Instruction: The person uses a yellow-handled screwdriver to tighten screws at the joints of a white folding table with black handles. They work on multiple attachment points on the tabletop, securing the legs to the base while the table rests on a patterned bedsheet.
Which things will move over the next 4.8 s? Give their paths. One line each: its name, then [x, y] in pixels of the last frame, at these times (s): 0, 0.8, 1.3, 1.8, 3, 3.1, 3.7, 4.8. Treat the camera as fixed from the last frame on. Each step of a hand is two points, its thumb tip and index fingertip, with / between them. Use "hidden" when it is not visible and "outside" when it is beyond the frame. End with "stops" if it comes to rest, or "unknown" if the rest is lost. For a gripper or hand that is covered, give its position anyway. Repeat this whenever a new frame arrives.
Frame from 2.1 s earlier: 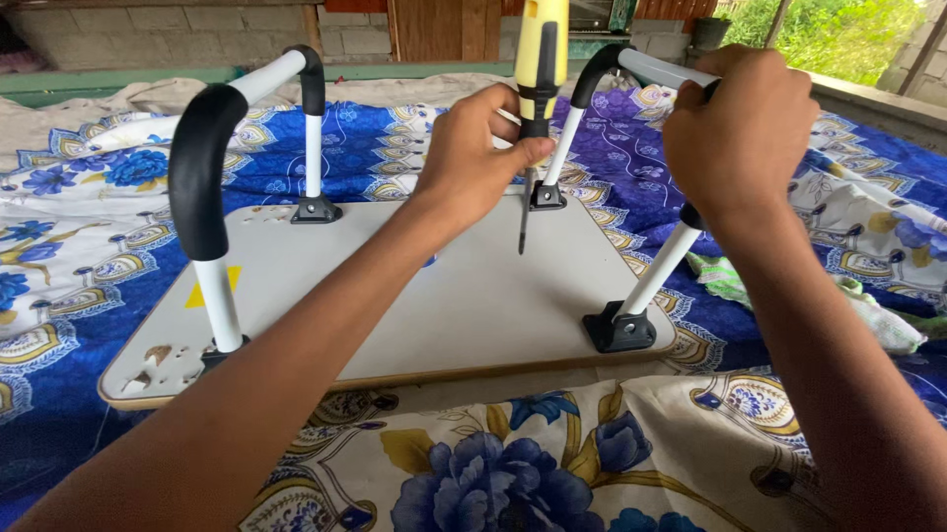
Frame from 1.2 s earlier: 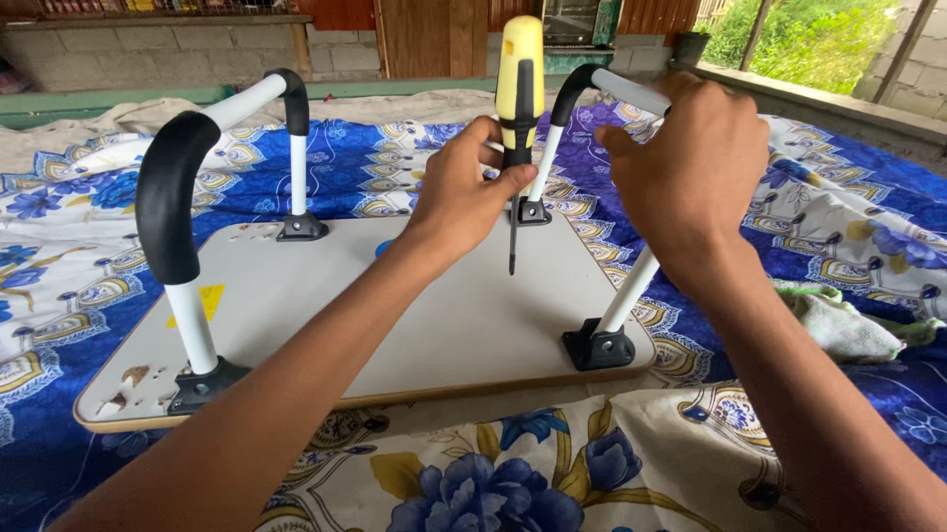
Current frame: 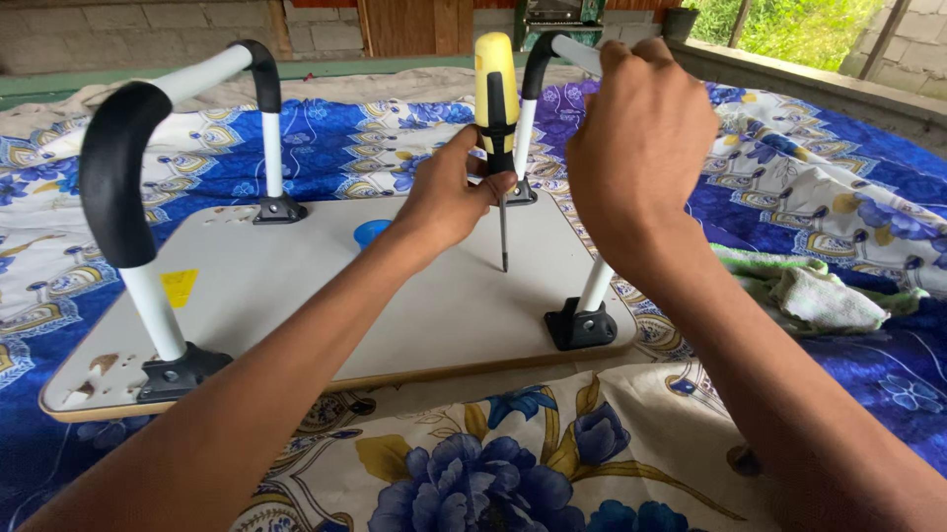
yellow and black screwdriver: [497, 133] [471, 122] [380, 81] [339, 59] outside outside [655, 143] [658, 176]
white U-shaped table leg with black corners: [583, 58] [494, 62] [444, 77] [429, 101] [443, 165] stops
left hand: [515, 175]/[502, 151] [494, 172]/[484, 148] [402, 111]/[388, 95] [361, 92]/[346, 77] outside [605, 28]/outside [669, 204]/[653, 177] [642, 248]/[635, 232]
right hand: [600, 101]/[608, 70] [513, 132]/[524, 85] [425, 145]/[462, 101] [396, 178]/[434, 144] [614, 105]/[591, 101] [648, 85]/[623, 90] [652, 100]/[667, 97] [652, 140]/[687, 131]

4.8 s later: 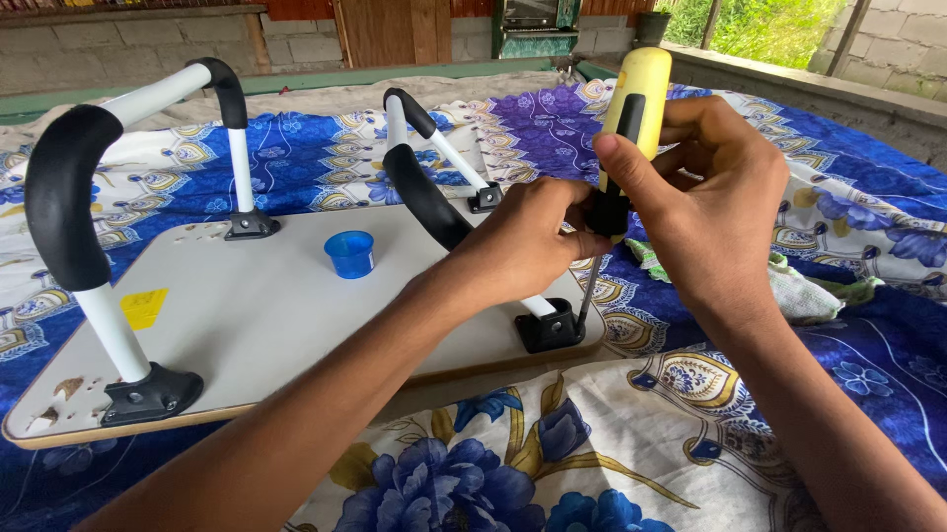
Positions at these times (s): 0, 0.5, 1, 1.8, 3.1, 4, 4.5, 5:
left hand: [607, 248]/[601, 232] [596, 252]/[602, 233] [583, 264]/[602, 249] [608, 225]/[603, 211] [624, 220]/[602, 193] [618, 227]/[601, 193] [617, 229]/[597, 203] [613, 219]/[596, 194]
right hand: [605, 143]/[639, 133] [582, 147]/[657, 132] [572, 155]/[634, 134] [609, 138]/[619, 132] [599, 139]/[636, 128] [588, 148]/[628, 134] stops

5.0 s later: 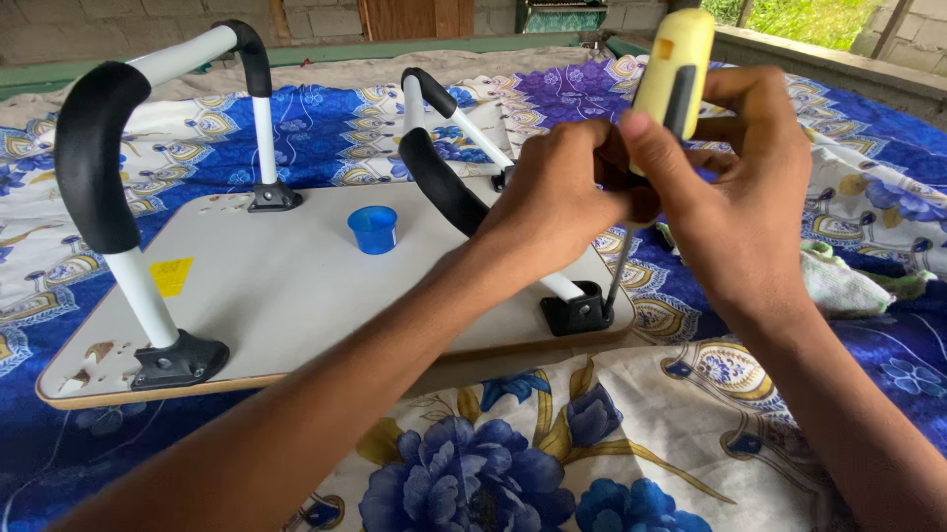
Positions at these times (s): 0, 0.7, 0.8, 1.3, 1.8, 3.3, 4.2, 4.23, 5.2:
left hand: [657, 202]/[638, 174] [660, 209]/[640, 180] [662, 208]/[639, 179] [653, 201]/[635, 178] [643, 203]/[626, 188] [650, 207]/[633, 187] [654, 212]/[619, 189] [653, 211]/[617, 191] [639, 210]/[618, 192]
right hand: [634, 121]/[683, 105] [627, 124]/[689, 104] [628, 127]/[691, 108] [641, 123]/[672, 108] [649, 113]/[667, 113] [637, 127]/[663, 104] [632, 127]/[695, 87] [634, 125]/[693, 86] [625, 134]/[652, 121]

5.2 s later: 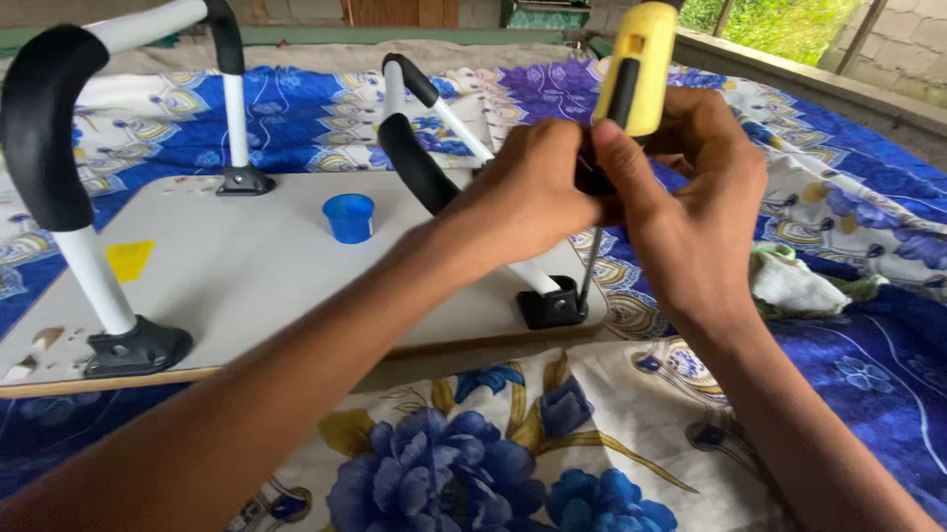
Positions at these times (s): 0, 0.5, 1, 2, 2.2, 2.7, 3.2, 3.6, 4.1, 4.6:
left hand: [618, 205]/[597, 187] [626, 208]/[594, 202] [626, 206]/[608, 182] [613, 206]/[601, 192] [617, 206]/[603, 192] [645, 212]/[584, 184] [634, 203]/[589, 181] [635, 198]/[575, 181] [635, 196]/[581, 184] [625, 188]/[582, 189]
right hand: [605, 129]/[632, 117] [618, 128]/[638, 116] [604, 128]/[657, 107] [601, 131]/[625, 130] [602, 129]/[623, 125] [570, 133]/[611, 94] [603, 120]/[586, 111] [618, 100]/[596, 91] [629, 74]/[593, 90] [632, 60]/[592, 73]

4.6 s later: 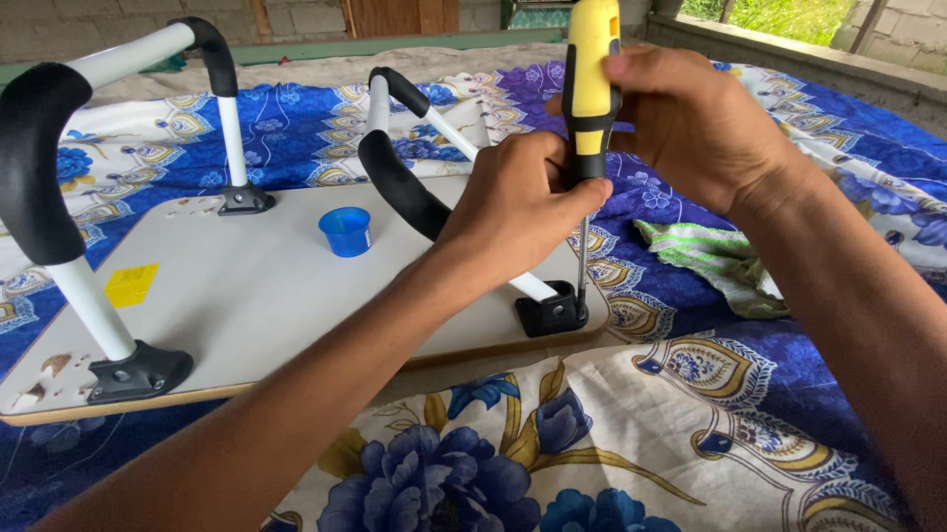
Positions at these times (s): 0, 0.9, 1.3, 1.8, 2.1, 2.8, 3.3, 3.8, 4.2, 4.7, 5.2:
left hand: [616, 192]/[574, 193] [571, 158]/[519, 134] [501, 120]/[453, 102] [602, 50]/[556, 50] [614, 67]/[596, 16] [645, 74]/[628, 46] [659, 68]/[597, 47] [620, 44]/[592, 57] [633, 48]/[584, 43] [643, 41]/[608, 29] [614, 48]/[603, 38]
right hand: [616, 59]/[577, 74] [589, 80]/[589, 85] [579, 83]/[576, 84] [610, 68]/[587, 73] [629, 53]/[596, 67] [653, 15]/[578, 49] [730, 23]/[566, 75] [625, 85]/[564, 89] [613, 95]/[568, 102] [616, 103]/[577, 101] [625, 80]/[586, 84]

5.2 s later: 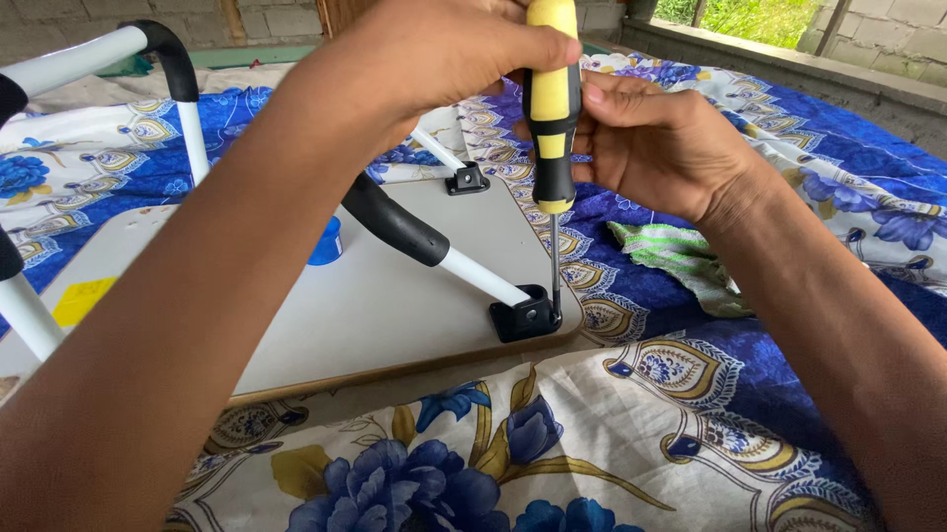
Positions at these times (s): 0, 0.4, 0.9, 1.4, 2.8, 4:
yellow and black screwdriver: [552, 130] [553, 133] [571, 133] [578, 133] [642, 72] [620, 71]
small metal screw: [556, 316] [557, 315] [558, 317] [560, 315] [574, 259] hidden
left hand: [572, 54]/[562, 44] [613, 47]/[557, 38] [646, 54]/[605, 35] [654, 80]/[595, 1] [583, 179]/[595, 202] [306, 186]/[312, 186]
right hand: [583, 86]/[546, 90] [582, 93]/[542, 100] [598, 112]/[560, 105] [588, 147]/[560, 120] [681, 2]/[647, 22] [637, 32]/[621, 40]

